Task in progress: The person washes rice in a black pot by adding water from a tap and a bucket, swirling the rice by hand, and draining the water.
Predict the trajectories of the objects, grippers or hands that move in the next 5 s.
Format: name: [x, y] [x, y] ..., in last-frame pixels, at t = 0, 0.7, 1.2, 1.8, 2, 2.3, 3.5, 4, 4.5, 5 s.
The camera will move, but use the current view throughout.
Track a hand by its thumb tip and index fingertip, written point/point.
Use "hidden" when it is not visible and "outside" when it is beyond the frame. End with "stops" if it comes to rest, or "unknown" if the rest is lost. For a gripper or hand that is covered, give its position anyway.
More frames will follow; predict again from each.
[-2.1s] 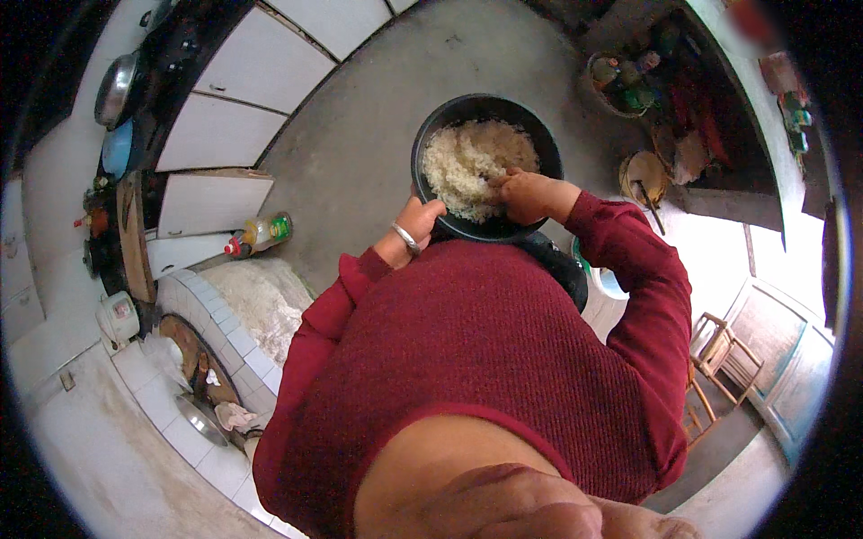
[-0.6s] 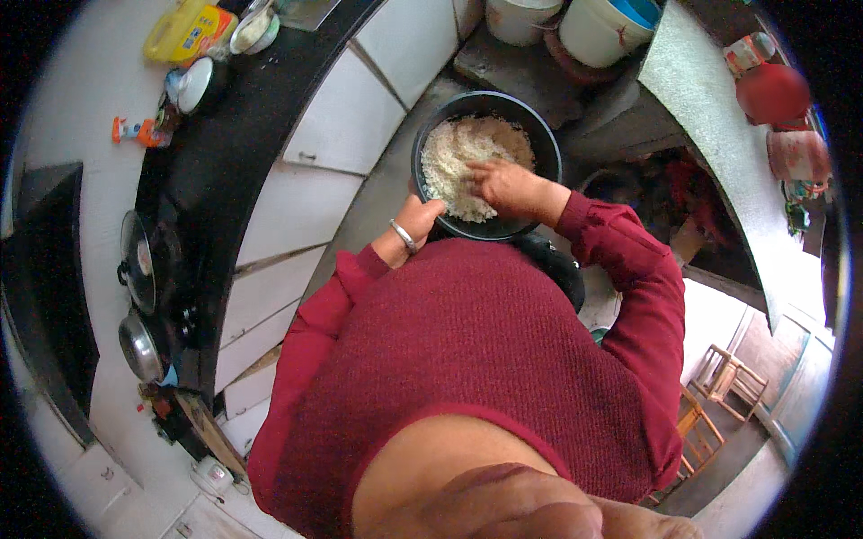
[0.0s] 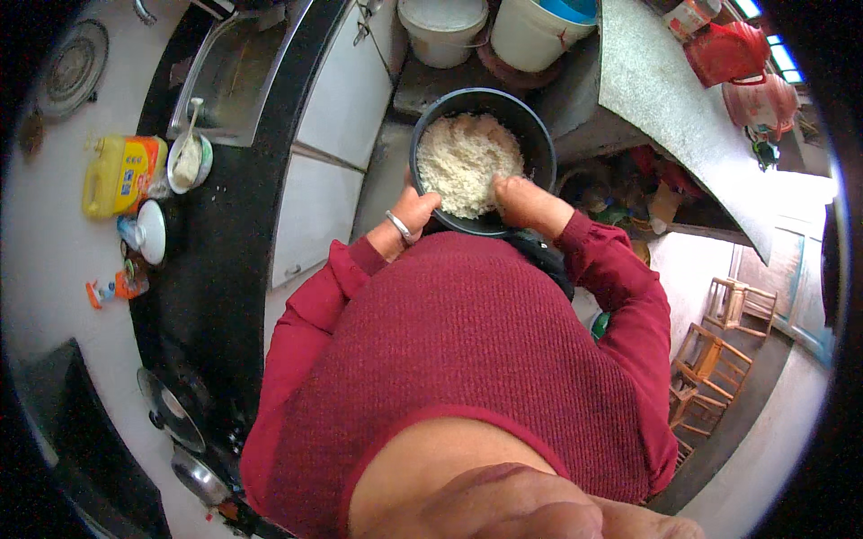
black rice pot: [483, 162] [458, 108] [474, 72] [476, 66] [468, 66] [462, 68] [466, 76] [466, 74] [466, 74] [482, 74]
left hand: [438, 197]/[442, 180] [409, 137]/[410, 110] [429, 99]/[429, 75] [431, 90]/[430, 63] [424, 92]/[421, 66] [417, 96]/[414, 70] [417, 102]/[417, 78] [414, 100]/[417, 75] [416, 98]/[418, 75] [432, 101]/[432, 77]
right hand: [504, 201]/[504, 193] [476, 132]/[464, 131] [475, 76]/[457, 65] [457, 46]/[441, 35] [485, 48]/[486, 47] [499, 51]/[496, 48] [471, 134]/[469, 136] [436, 90]/[424, 84] [478, 80]/[462, 80] [474, 123]/[468, 124]

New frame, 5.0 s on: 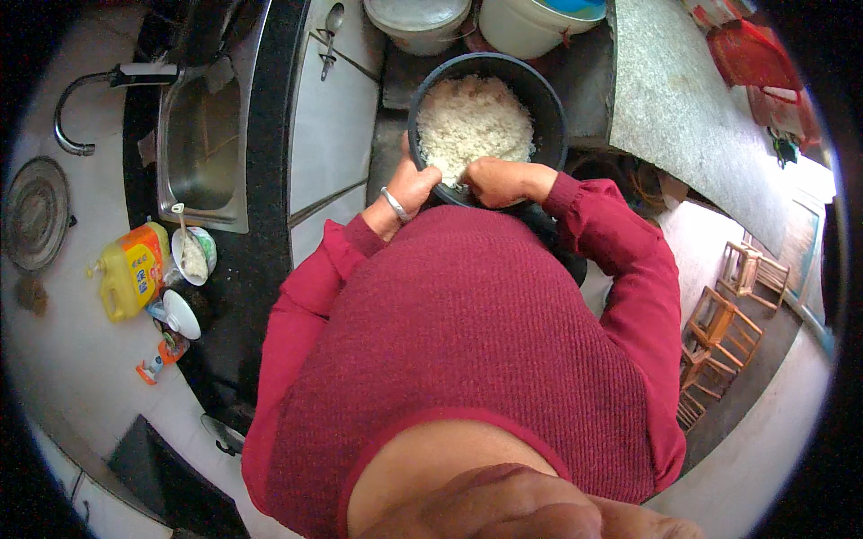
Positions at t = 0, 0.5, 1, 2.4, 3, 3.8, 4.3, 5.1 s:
black rice pot: [487, 131] [492, 120] [468, 88] [399, 58] [408, 48] [409, 47] [421, 34] [430, 24]
blue plastic water scoop: [574, 7] [574, 7] [574, 7] outside outside outside outside outside
left hand: [436, 176]/[431, 137] [446, 167]/[441, 129] [419, 131]/[418, 95] [377, 111]/[383, 95] [386, 101]/[390, 85] [387, 98]/[391, 85] [387, 83]/[397, 77] [394, 66]/[405, 58]
right hand: [482, 192]/[476, 189] [463, 141]/[444, 136] [476, 105]/[464, 101] outside outside [550, 11]/[552, 17] [576, 3]/[575, 4] [599, 25]/outside

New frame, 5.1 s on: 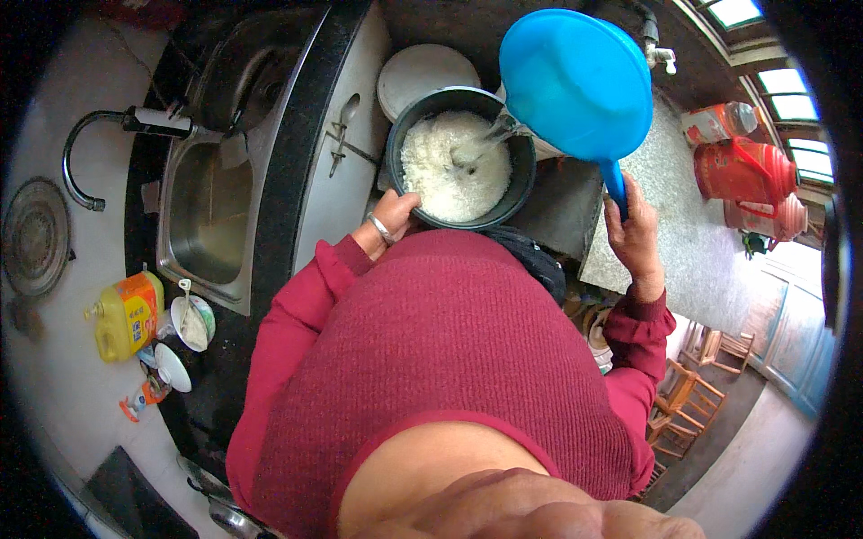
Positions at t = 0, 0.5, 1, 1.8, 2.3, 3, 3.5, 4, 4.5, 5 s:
black rice pot: [461, 158] [461, 162] [450, 167] [451, 166] [463, 159] [462, 162] [467, 170] [475, 191] [491, 292] [506, 411]
blue plastic water scoop: [576, 88] [570, 79] [571, 92] [572, 77] [552, 89] [522, 97] [561, 90] [560, 119] stops
left hand: [421, 197]/[431, 187] [420, 200]/[430, 192] [412, 214]/[418, 198] [420, 215]/[424, 200] [427, 203]/[434, 191] [430, 207]/[436, 189] [434, 215]/[438, 205] [428, 229]/[436, 212] [440, 286]/[455, 272] [466, 385]/[468, 380]
right hand: [611, 202]/[620, 172] [602, 194]/[605, 170] [586, 132]/[577, 131] [578, 128]/[575, 130] [591, 187]/[592, 161] [575, 189]/[575, 160] [570, 124]/[562, 124] [526, 210]/[531, 181] [517, 341]/[535, 320] [505, 441]/[531, 434]

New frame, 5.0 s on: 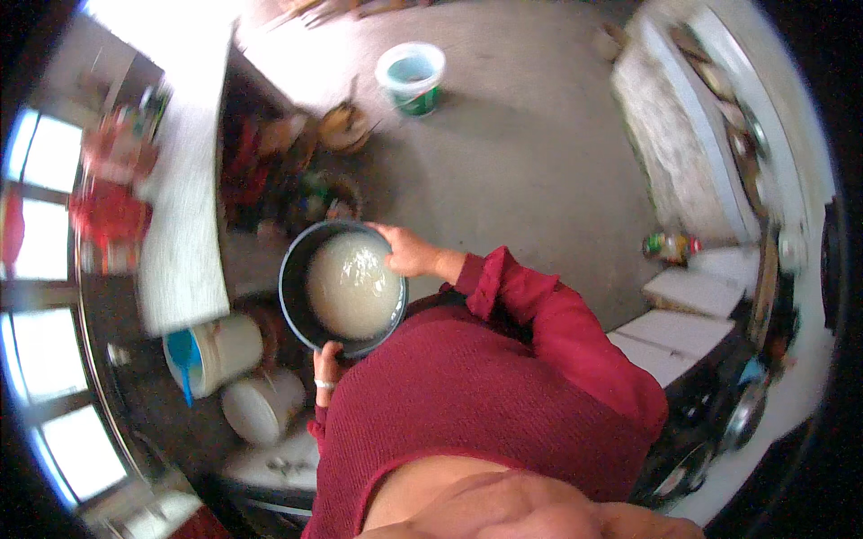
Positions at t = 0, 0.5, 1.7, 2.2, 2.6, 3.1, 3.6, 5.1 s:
black rice pot: [344, 287] [460, 151] outside [611, 4] [638, 16] [651, 29] [678, 37] [682, 42]
beige dishcloth: hidden [732, 119] [732, 119] [732, 119] [732, 119] [731, 127] [723, 126] [714, 118]
left hand: [336, 346]/[333, 345] [413, 184]/[421, 175] outside outside [616, 1]/[617, 2] [635, 15]/[635, 15] [666, 23]/[665, 27] [670, 32]/[672, 38]
right hand: [387, 254]/[365, 226] [511, 157]/[507, 130] [593, 3]/[593, 3] [664, 50]/[666, 58] [707, 102]/[713, 115] [726, 124]/[736, 135] [718, 127]/[720, 130] [700, 112]/[712, 124]

